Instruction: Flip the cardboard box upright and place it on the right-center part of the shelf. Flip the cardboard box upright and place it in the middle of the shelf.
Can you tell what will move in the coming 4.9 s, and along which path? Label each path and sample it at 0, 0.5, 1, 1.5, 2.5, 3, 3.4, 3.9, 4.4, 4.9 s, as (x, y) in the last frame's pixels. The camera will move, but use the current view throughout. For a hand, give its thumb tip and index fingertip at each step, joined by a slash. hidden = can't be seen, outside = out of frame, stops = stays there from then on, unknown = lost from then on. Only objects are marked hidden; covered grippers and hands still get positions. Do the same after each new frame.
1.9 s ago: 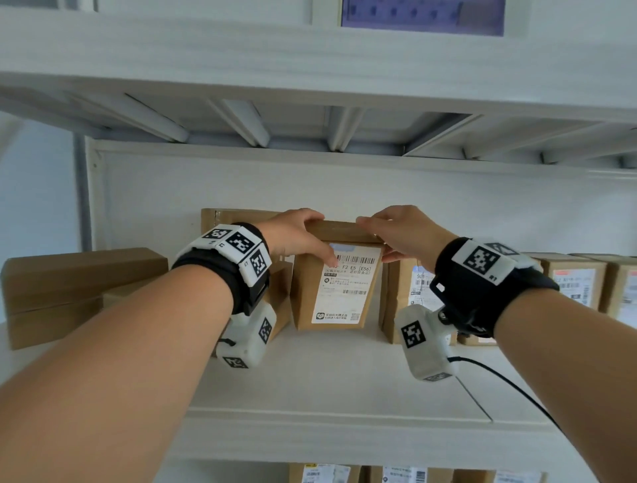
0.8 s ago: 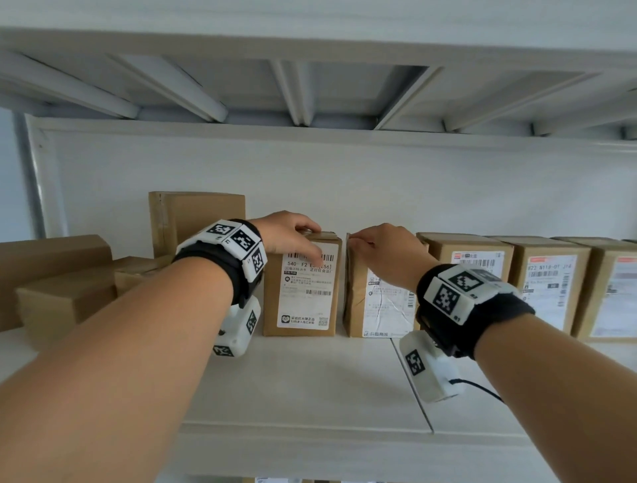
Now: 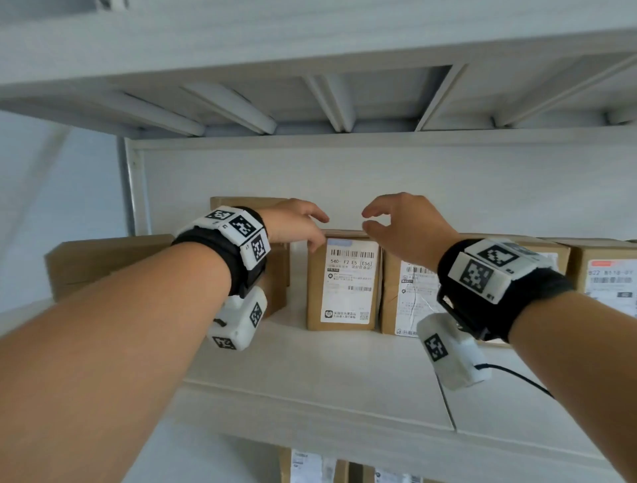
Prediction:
small cardboard box with white label: (274, 284) (274, 284) (274, 284) (271, 298) (262, 301) (262, 241) (235, 189) (209, 176) (231, 202) (236, 265)
left hand: (316, 246)/(331, 219) (231, 218)/(251, 205) (172, 231)/(193, 224) (197, 260)/(217, 256) (198, 269)/(217, 260) (193, 282)/(224, 215) (189, 216)/(211, 208) (174, 177)/(194, 174) (198, 195)/(215, 146) (225, 249)/(241, 235)
right hand: (366, 216)/(361, 209) (299, 207)/(297, 206) (215, 239)/(246, 243) (211, 251)/(241, 260) (184, 288)/(242, 266) (196, 200)/(263, 177) (215, 148)/(253, 150) (219, 165)/(232, 176) (217, 184)/(245, 145) (258, 211)/(262, 191)

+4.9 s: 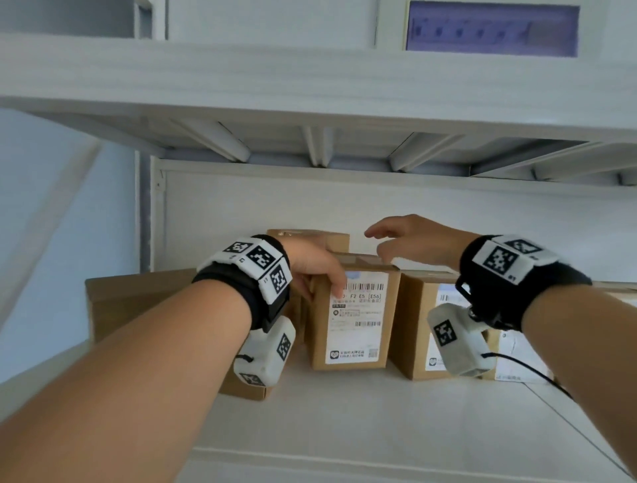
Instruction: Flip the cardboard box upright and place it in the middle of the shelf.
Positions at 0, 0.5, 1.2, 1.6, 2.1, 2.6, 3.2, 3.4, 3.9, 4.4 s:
small cardboard box with white label: (352, 314) (372, 323) (328, 321) stops
small cardboard box with two-barcode label: (249, 378) (249, 378) (249, 378) (221, 352) (226, 294) (202, 314) (248, 212) (239, 205) (232, 222) (254, 310)
left hand: (339, 296)/(340, 278) (339, 309)/(344, 266) (227, 295)/(229, 289) (236, 312)/(228, 315) (212, 304)/(230, 235) (233, 284)/(244, 244) (215, 253)/(230, 248) (210, 235)/(234, 222) (211, 203)/(222, 203) (244, 287)/(258, 250)
right hand: (374, 255)/(362, 232) (411, 304)/(406, 269) (287, 294)/(287, 302) (239, 315)/(261, 319) (253, 245)/(286, 248) (219, 284)/(265, 233) (292, 206)/(311, 210) (292, 201)/(311, 208) (281, 216)/(294, 214) (299, 253)/(297, 247)

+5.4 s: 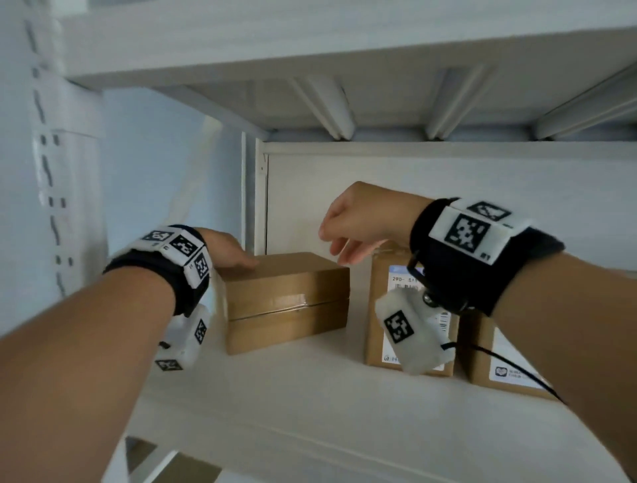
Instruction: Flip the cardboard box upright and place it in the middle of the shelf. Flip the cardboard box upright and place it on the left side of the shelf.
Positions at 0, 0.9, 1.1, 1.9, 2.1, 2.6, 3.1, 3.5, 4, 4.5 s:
wide cardboard box with label and blank sticker: (286, 301) (212, 267) (224, 275) (248, 276) (256, 226) (261, 185) (262, 196) (284, 217) (319, 280) (330, 287)
left hand: (259, 258)/(238, 249) (267, 202)/(243, 183) (276, 201)/(251, 188) (251, 205)/(255, 207) (248, 177)/(243, 202) (243, 193)/(244, 215) (230, 165)/(229, 170) (252, 171)/(252, 168) (302, 215)/(297, 212) (343, 209)/(336, 213)
right hand: (323, 232)/(323, 236) (284, 218)/(309, 222) (293, 217)/(316, 220) (263, 244)/(321, 192) (273, 199)/(351, 171) (289, 183)/(334, 204) (295, 220)/(330, 226) (379, 179)/(386, 196) (404, 212)/(428, 199) (415, 229)/(445, 204)

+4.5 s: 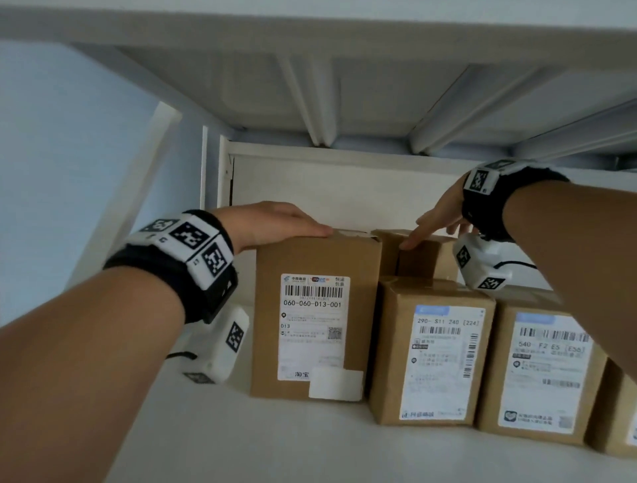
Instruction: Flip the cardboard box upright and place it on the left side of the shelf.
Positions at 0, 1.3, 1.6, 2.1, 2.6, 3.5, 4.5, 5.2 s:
wide cardboard box with label and blank sticker: (315, 317) (314, 318) (315, 319) (319, 309) (334, 311) stops
tall taped cardboard box with red-logo label: (416, 257) (424, 260) (429, 253) (461, 219) (497, 200) (585, 232) (381, 363) (352, 434)
left hand: (338, 229)/(323, 231) (334, 228)/(324, 229) (334, 229)/(324, 230) (335, 217)/(321, 228) (320, 193)/(321, 202) (494, 151)/(432, 219) (340, 340)/(308, 286) (444, 379)/(301, 205)
right hand: (408, 251)/(432, 222) (419, 253)/(435, 226) (424, 239)/(442, 216) (454, 201)/(525, 157) (497, 195)/(631, 148) outside (505, 401)/(486, 242) (396, 264)/(427, 270)

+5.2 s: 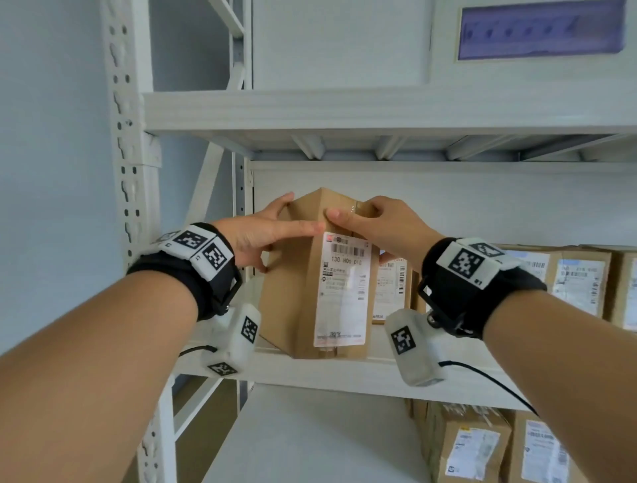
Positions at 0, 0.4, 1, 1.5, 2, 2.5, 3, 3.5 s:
wide cardboard box with label and blank sticker: (330, 273) (330, 273) (330, 273) (326, 266) (327, 268) (320, 274) (315, 271) (315, 271)
tall taped cardboard box with red-logo label: (320, 277) (259, 288) (250, 281) (229, 273) (236, 268) (241, 271) (251, 271) (251, 271)
left hand: (334, 235)/(299, 197) (266, 243)/(261, 218) (282, 234)/(243, 199) (225, 239)/(227, 222) (269, 234)/(248, 213) (275, 213)/(264, 229) (284, 191)/(277, 205) (329, 234)/(329, 213)
right hand: (326, 211)/(351, 219) (289, 230)/(290, 213) (308, 224)/(309, 209) (306, 232)/(312, 218) (306, 236)/(315, 217) (306, 235)/(316, 219) (349, 192)/(358, 201) (372, 248)/(382, 238)

